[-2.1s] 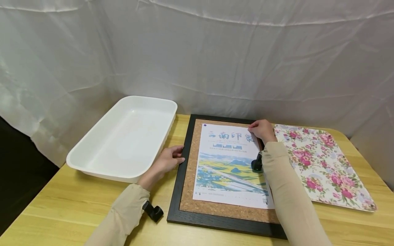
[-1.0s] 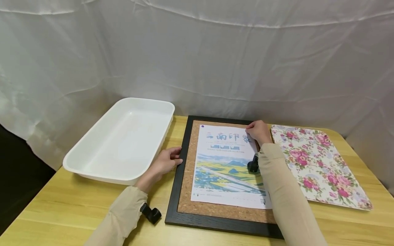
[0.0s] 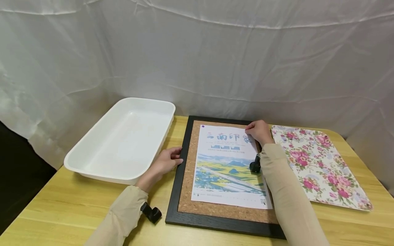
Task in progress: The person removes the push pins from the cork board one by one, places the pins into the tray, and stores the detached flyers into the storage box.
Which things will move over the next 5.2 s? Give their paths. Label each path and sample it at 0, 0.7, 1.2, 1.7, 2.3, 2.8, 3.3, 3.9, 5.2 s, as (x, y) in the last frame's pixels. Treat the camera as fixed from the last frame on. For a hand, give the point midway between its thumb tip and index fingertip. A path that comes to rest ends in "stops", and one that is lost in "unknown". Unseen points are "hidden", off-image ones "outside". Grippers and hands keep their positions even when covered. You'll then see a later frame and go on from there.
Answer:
small push pin: (246, 130) (247, 129) (248, 129) (247, 128) (252, 125) (259, 122) (272, 124) (286, 131) (296, 139)
right hand: (248, 131) (249, 129) (249, 129) (249, 127) (255, 124) (262, 123) (275, 125) (287, 131) (298, 139)

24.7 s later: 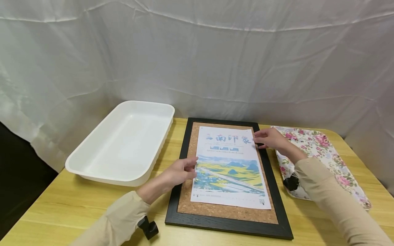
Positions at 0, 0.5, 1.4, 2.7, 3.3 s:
landscape paper flyer: (228, 165) (229, 164) (228, 162) (225, 149) hidden
left hand: (199, 165) (201, 167) (198, 166) (191, 159) unknown
right hand: (254, 137) (253, 137) (253, 132) (253, 121) unknown

